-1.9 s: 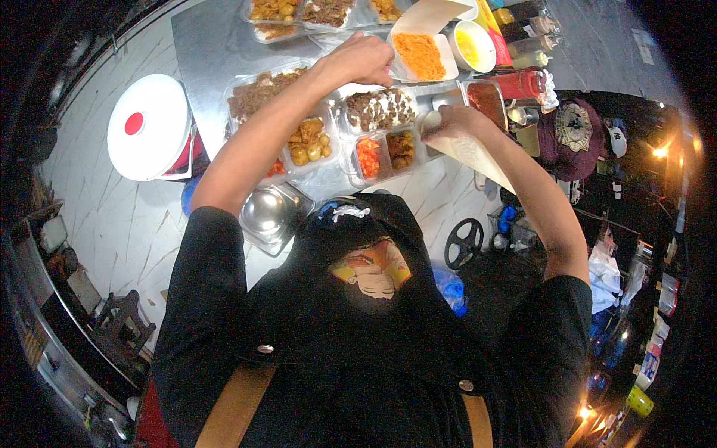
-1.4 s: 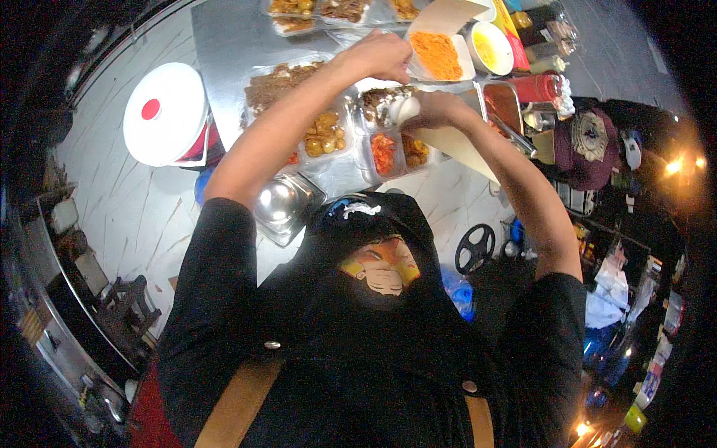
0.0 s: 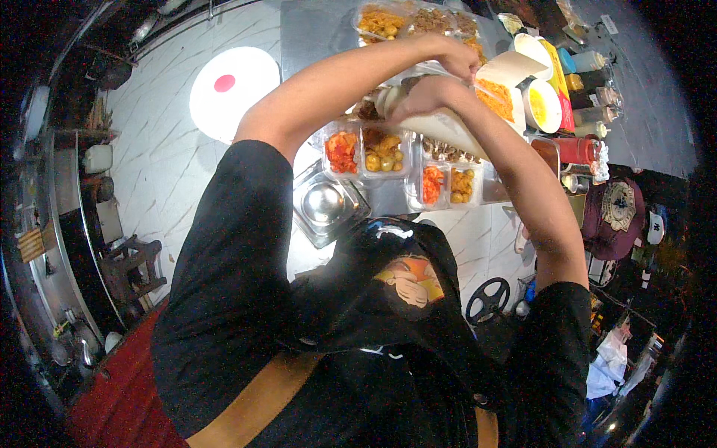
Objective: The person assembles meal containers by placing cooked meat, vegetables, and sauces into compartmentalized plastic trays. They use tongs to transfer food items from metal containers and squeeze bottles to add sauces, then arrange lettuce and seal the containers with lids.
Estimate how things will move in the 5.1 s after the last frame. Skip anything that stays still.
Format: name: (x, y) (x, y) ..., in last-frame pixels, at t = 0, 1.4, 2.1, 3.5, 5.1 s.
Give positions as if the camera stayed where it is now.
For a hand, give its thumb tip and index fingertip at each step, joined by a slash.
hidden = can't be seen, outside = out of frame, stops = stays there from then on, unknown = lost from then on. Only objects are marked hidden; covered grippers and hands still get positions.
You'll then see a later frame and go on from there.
white sauce squeeze bottle: (437, 125) (575, 207) (594, 123) hidden hidden
glass refrigerator door: hidden hidden outside outside (228, 337)
left hand: (472, 90)/(468, 80) (432, 123)/(426, 118) (473, 164)/(459, 164) (410, 433)/(416, 443) (320, 443)/(317, 439)
right hand: (392, 130)/(412, 105) (606, 223)/(606, 173) (601, 116)/(607, 103) outside (243, 407)/(229, 401)

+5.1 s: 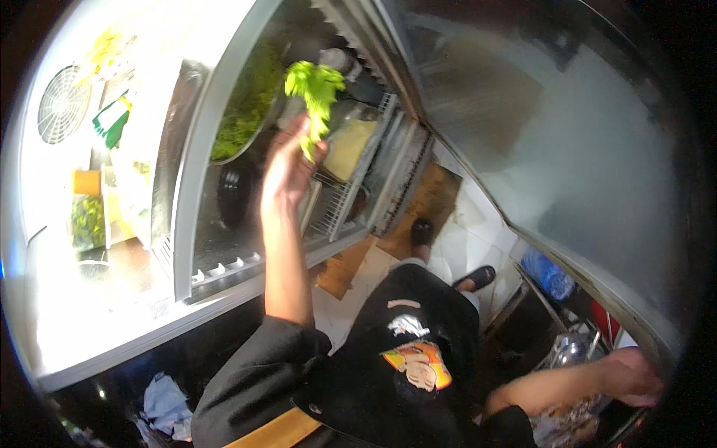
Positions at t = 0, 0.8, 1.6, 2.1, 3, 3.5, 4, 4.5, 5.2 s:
glass refrigerator door: (560, 146) (549, 161) stops
curly lettuce leaf: (315, 95) (463, 217) (490, 278) (490, 257) (533, 417) (539, 425) (537, 426) (513, 436) (546, 429)
broad lettuce leaf: hidden hidden (256, 60) (469, 199) (532, 393) (542, 400) (529, 415) (561, 396) (565, 412)
left hand: (305, 119)/(311, 112) (248, 79)/(245, 75) (241, 64)/(246, 61) (458, 216)/(477, 217) (524, 405)/(527, 400) (538, 413)/(542, 413) (540, 415)/(543, 425) (561, 400)/(571, 393) (566, 421)/(567, 417)

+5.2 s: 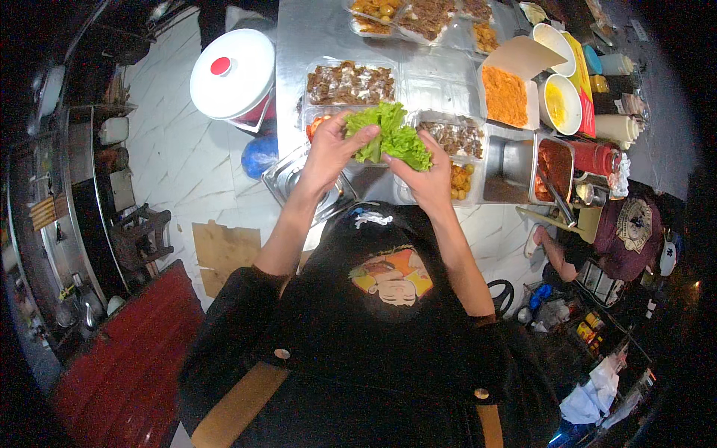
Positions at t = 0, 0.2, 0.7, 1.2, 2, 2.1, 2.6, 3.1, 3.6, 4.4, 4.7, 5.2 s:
curly lettuce leaf: (408, 148) (408, 149) (450, 171) (418, 172) (478, 170) (475, 178) (456, 205) (458, 207) (457, 218) (455, 184) (453, 182) (456, 171)
left hand: (375, 128)/(376, 114) (372, 123)/(378, 114) (373, 129)/(350, 99) (376, 145)/(365, 116) (363, 127)/(356, 109) (366, 129)/(360, 108) (456, 193)/(451, 183) (461, 202)/(454, 182) (467, 218)/(464, 196) (452, 185)/(453, 172) (449, 183)/(460, 167) (442, 192)/(452, 179)
right hand: (383, 161)/(393, 147) (381, 161)/(391, 149) (414, 179)/(415, 160) (398, 175)/(399, 158) (460, 182)/(459, 163) (467, 195)/(462, 173) (459, 208)/(453, 193) (468, 216)/(463, 206) (471, 218)/(466, 211) (470, 222)/(478, 225) (469, 211)/(473, 210) (460, 209)/(460, 195)

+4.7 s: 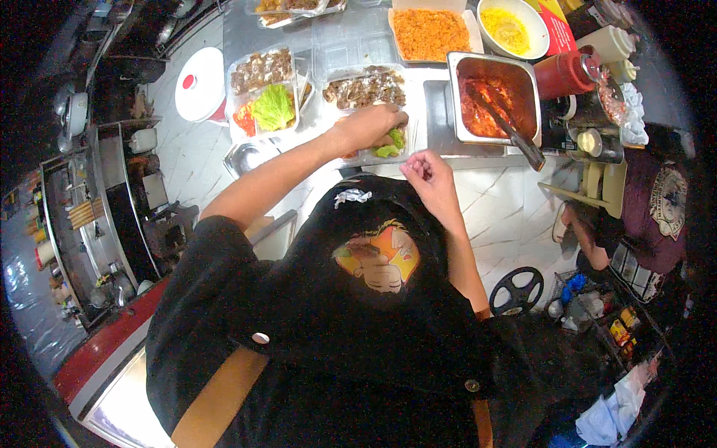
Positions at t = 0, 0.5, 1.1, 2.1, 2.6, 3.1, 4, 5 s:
shaker jar with blue lid: hidden hidden outside outside (366, 81) (256, 33) (244, 79) (382, 98)
left hand: (390, 143)/(400, 125) (382, 154)/(392, 138) (348, 150)/(360, 135) outside (337, 110)/(308, 70) (243, 101)/(229, 86) (247, 106)/(240, 87) (274, 100)/(268, 74)
right hand: (405, 169)/(412, 167) (403, 170)/(404, 155) outside unknown

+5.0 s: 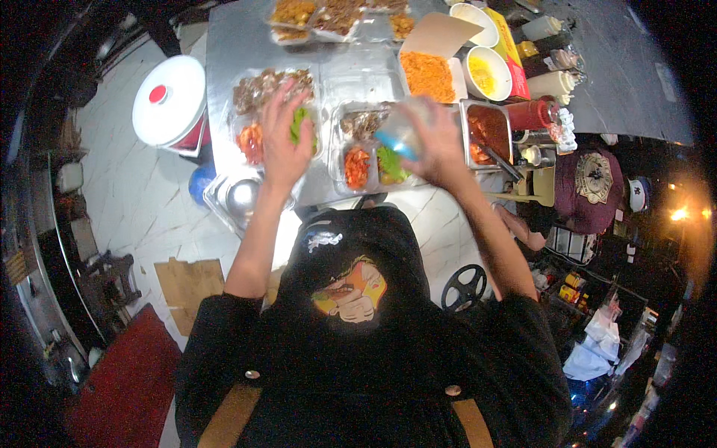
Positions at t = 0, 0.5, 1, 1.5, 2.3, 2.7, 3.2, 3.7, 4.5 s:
shaker jar with blue lid: (402, 131) (479, 43) (504, 12) (515, 29) stops
clear plastic tray lid: hidden hidden hidden (361, 85) (361, 85) (361, 85) (377, 83) (381, 139) (384, 150)
left hand: (304, 123)/(306, 94) (492, 77)/(508, 28) (512, 27)/(514, 1) outside (208, 184)/(202, 177) (294, 123)/(293, 108) (351, 105)/(359, 91) (351, 98)/(352, 94) (339, 180)/(320, 161)
right hand: (404, 157)/(401, 105) (525, 148)/(530, 105) (554, 238)/(538, 226) (546, 178)/(541, 137) (369, 174)/(368, 176) (404, 153)/(404, 146) (414, 93)/(414, 85) (411, 92)/(412, 88) (405, 102)/(399, 100)

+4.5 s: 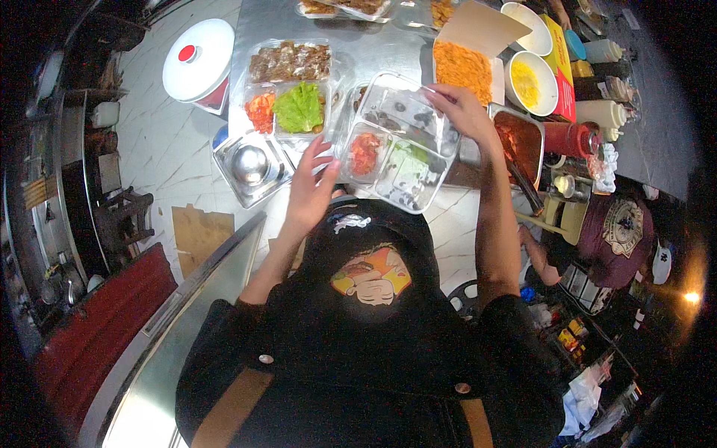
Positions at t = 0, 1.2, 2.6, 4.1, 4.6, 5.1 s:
glass refrigerator door: (168, 342) (168, 342) (168, 342) (168, 342) (165, 383) outside
left hand: (338, 165)/(325, 141) (386, 143)/(376, 107) (394, 157)/(382, 109) (396, 142)/(390, 98) (286, 230)/(286, 220) (269, 256)/(258, 256)
right hand: (427, 95)/(423, 92) (403, 94)/(400, 86) (393, 133)/(435, 104) (398, 116)/(419, 89) (406, 114)/(421, 88) (434, 137)/(447, 121)

